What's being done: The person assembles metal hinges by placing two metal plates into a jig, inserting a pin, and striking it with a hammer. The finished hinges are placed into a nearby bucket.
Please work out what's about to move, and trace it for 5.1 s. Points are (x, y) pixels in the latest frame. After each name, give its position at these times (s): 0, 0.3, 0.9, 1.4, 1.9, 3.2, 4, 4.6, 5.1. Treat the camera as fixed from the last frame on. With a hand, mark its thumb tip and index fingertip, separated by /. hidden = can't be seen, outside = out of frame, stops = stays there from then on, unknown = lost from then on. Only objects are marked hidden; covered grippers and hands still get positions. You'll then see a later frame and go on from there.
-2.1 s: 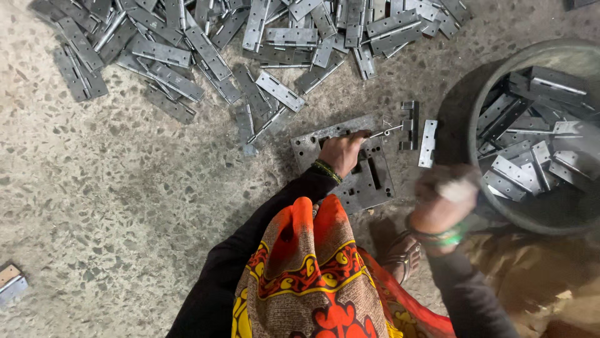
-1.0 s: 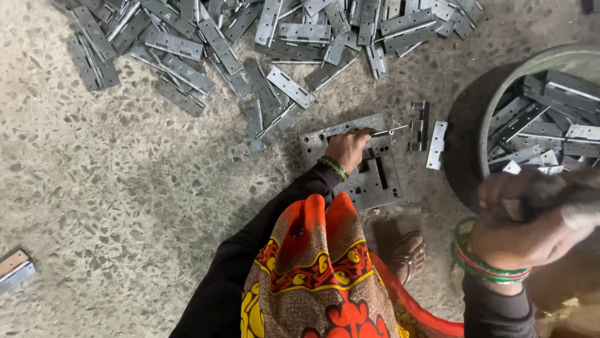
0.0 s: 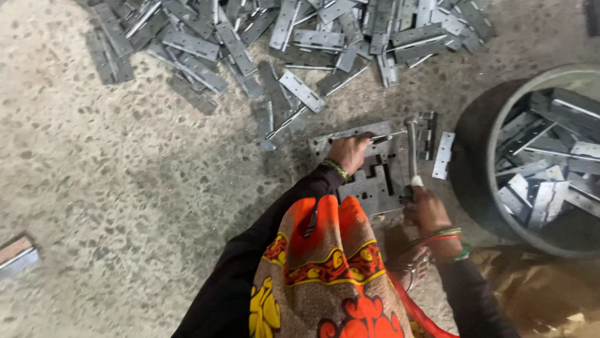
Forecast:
long steel bolt used as a hammer: (412, 156) (418, 163) stops
steel hinge with pin: (381, 138) (380, 137) (418, 155) (527, 156) hidden hidden hidden hidden hidden
steel hinge with pin: (246, 79) (246, 79) (246, 79) (246, 79) (237, 69) (407, 142) (390, 132) (378, 141) (366, 144)
left hand: (360, 145)/(371, 133) (365, 141)/(366, 133) (379, 156)/(384, 151) (263, 77)/(240, 69) (251, 86)/(234, 90) (358, 150)/(359, 138) (360, 170)/(358, 161) (354, 162)/(350, 153) (358, 159)/(355, 151)
right hand: (419, 183)/(410, 193) (427, 194)/(435, 184) (435, 163)/(432, 161) (535, 156)/(534, 147) (465, 136)/(461, 133) (393, 160)/(388, 166) (390, 138)/(387, 152) (380, 155)/(374, 167) (367, 169)/(360, 160)

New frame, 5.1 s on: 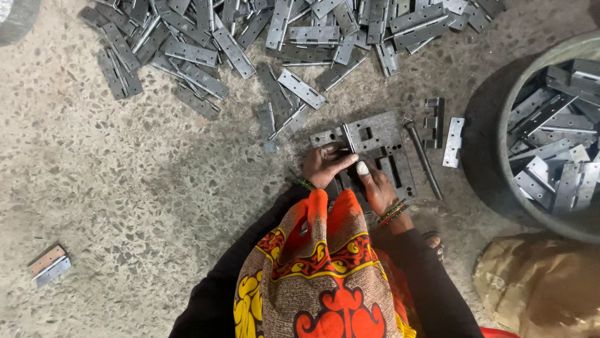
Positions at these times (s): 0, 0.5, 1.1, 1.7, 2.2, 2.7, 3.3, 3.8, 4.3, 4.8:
long steel bolt used as a hammer: (423, 160) (423, 160) (414, 151) (414, 151) (415, 152) (415, 152) (415, 154) (414, 154) (425, 126) (397, 120)
steel hinge with pin: (350, 143) (357, 153) (336, 113) (344, 98) (361, 100) (368, 104) (374, 107) (372, 103) (373, 105) (374, 111)
left hand: (352, 159)/(351, 151) (343, 162)/(347, 152) (331, 148)/(333, 140) (326, 104)/(331, 89) (356, 105)/(352, 98) (356, 111)/(360, 96) (363, 113)/(364, 100) (360, 116)/(362, 98) (359, 111)/(365, 101) (363, 112)/(366, 103)
right hand: (362, 168)/(357, 160) (367, 167)/(365, 159) (419, 167)/(434, 157) (426, 183)/(437, 174) (425, 183)/(436, 175) (424, 182)/(435, 174) (418, 187)/(435, 173) (419, 188)/(434, 176) (421, 147)/(418, 154) (404, 131)/(401, 108)

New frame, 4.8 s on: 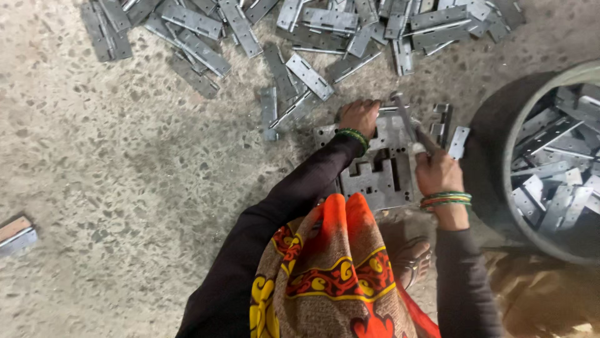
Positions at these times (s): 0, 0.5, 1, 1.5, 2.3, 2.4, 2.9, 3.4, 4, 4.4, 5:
long steel bolt used as a hammer: (410, 124) (403, 125) (438, 74) (419, 108) outside outside (444, 188) (430, 193) (419, 197) (422, 191) (423, 196)
steel hinge with pin: (386, 111) (384, 107) (386, 107) (384, 123) (386, 116) (384, 132) (400, 197) (407, 151) (412, 113) (399, 108) (375, 133)
left hand: (374, 111)/(378, 101) (371, 110)/(376, 100) (371, 113)/(376, 105) (367, 121)/(372, 112) (371, 130)/(374, 104) (367, 144)/(376, 124) (341, 145)/(357, 118) outside (375, 109)/(377, 99) (386, 106)/(372, 75) (360, 140)/(342, 112)
right hand: (421, 141)/(422, 115) (410, 152)/(412, 128) (426, 130)/(440, 106) (420, 154)/(432, 132) (567, 207)/(560, 200) (545, 226)/(545, 213) (452, 239)/(463, 224) (419, 198)/(424, 195) (432, 223)/(435, 219) (434, 216)/(434, 212) (426, 237)/(438, 216)

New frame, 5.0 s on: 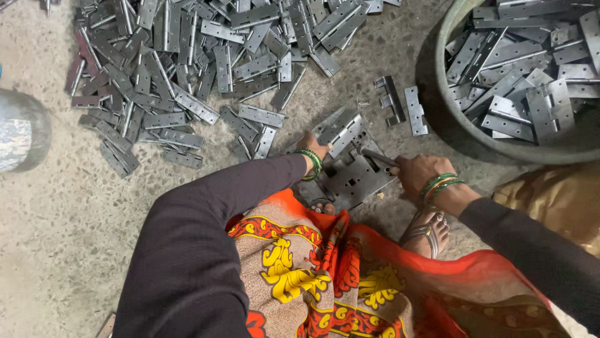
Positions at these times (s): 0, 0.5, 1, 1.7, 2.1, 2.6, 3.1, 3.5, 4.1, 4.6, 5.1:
long steel bolt used as a hammer: (382, 160) (372, 131) (374, 144) (387, 176) (376, 175) (375, 164) (366, 153) (367, 155) (381, 138) (387, 127) (393, 84)
steel hinge with pin: (341, 132) (344, 142) (343, 149) (347, 142) (351, 143) (339, 156) (334, 134) (338, 134) (337, 122) (349, 120) (349, 121)
left hand: (332, 144)/(309, 131) (324, 155)/(319, 142) (314, 171)/(311, 159) (334, 163)/(334, 143) (336, 160)/(330, 135) (331, 157)/(319, 144) (321, 135)/(314, 129) (324, 144)/(316, 134) (327, 122)/(338, 111) (349, 127)/(350, 108) (343, 130)/(344, 125)
right hand: (402, 192)/(406, 170) (396, 158)/(400, 151) (401, 171)/(405, 160) (398, 199)/(414, 189) (394, 195)/(403, 189) (394, 183)/(401, 182) (382, 181)/(388, 176) (386, 176)/(392, 177) (398, 165)/(406, 169) (397, 150)/(402, 168) (393, 144)/(390, 140)

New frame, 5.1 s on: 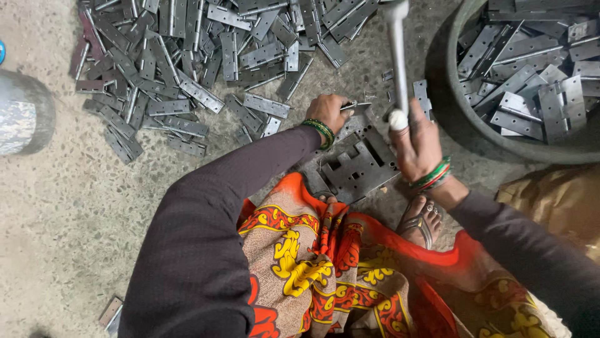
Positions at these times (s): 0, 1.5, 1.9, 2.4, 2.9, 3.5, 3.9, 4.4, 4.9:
long steel bolt used as a hammer: (398, 64) (389, 119) (396, 143) stops
steel hinge with pin: (354, 106) (352, 114) (360, 139) (549, 58) (568, 28) stops
shiny silver hinge leaf: (423, 101) (423, 101) (423, 101) (423, 101) (417, 90) (418, 89) (417, 96) (392, 89) (390, 93)
dark steel hinge leaf: (400, 91) (400, 91) (400, 91) (400, 91) (400, 91) (400, 91) (400, 91) (389, 78) (391, 81)
left hand: (348, 113)/(349, 108) (343, 119)/(349, 109) (361, 126)/(359, 118) (354, 148)/(351, 137) (350, 160)/(349, 144) (343, 162)/(344, 150) stops
right hand: (397, 121)/(394, 119) (399, 151)/(402, 152) (396, 155)/(406, 130) (532, 82)/(543, 66) (405, 119)/(414, 101) (420, 99)/(425, 91) (414, 101)/(431, 90) (386, 111)/(397, 96) (399, 106)/(408, 91)

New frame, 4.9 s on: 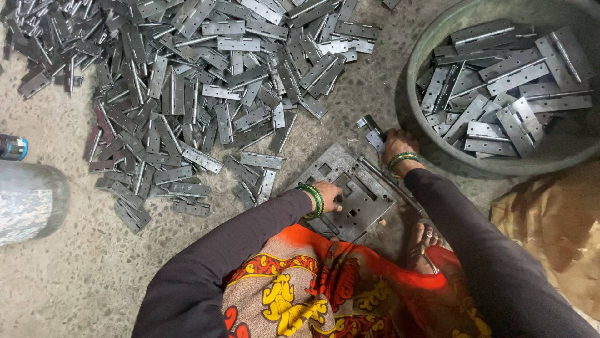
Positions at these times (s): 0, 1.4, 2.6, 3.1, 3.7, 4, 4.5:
dark steel hinge leaf: (371, 131) (385, 142) hidden hidden hidden hidden hidden
blue-grey steel hinge with pin: hidden hidden hidden hidden (267, 185) (263, 195) (293, 193)
left hand: (341, 210)/(339, 198) (327, 209)/(328, 197) (319, 212)/(325, 197) (315, 201)/(317, 189) (289, 199)/(285, 193) (282, 202)/(267, 193) (278, 191)/(268, 177)
right hand: (385, 150)/(391, 136) (396, 157)/(409, 138) (463, 239)/(486, 188) (399, 254)/(388, 228) (470, 232)/(432, 207) (474, 234)/(434, 210) (475, 239)/(431, 212)

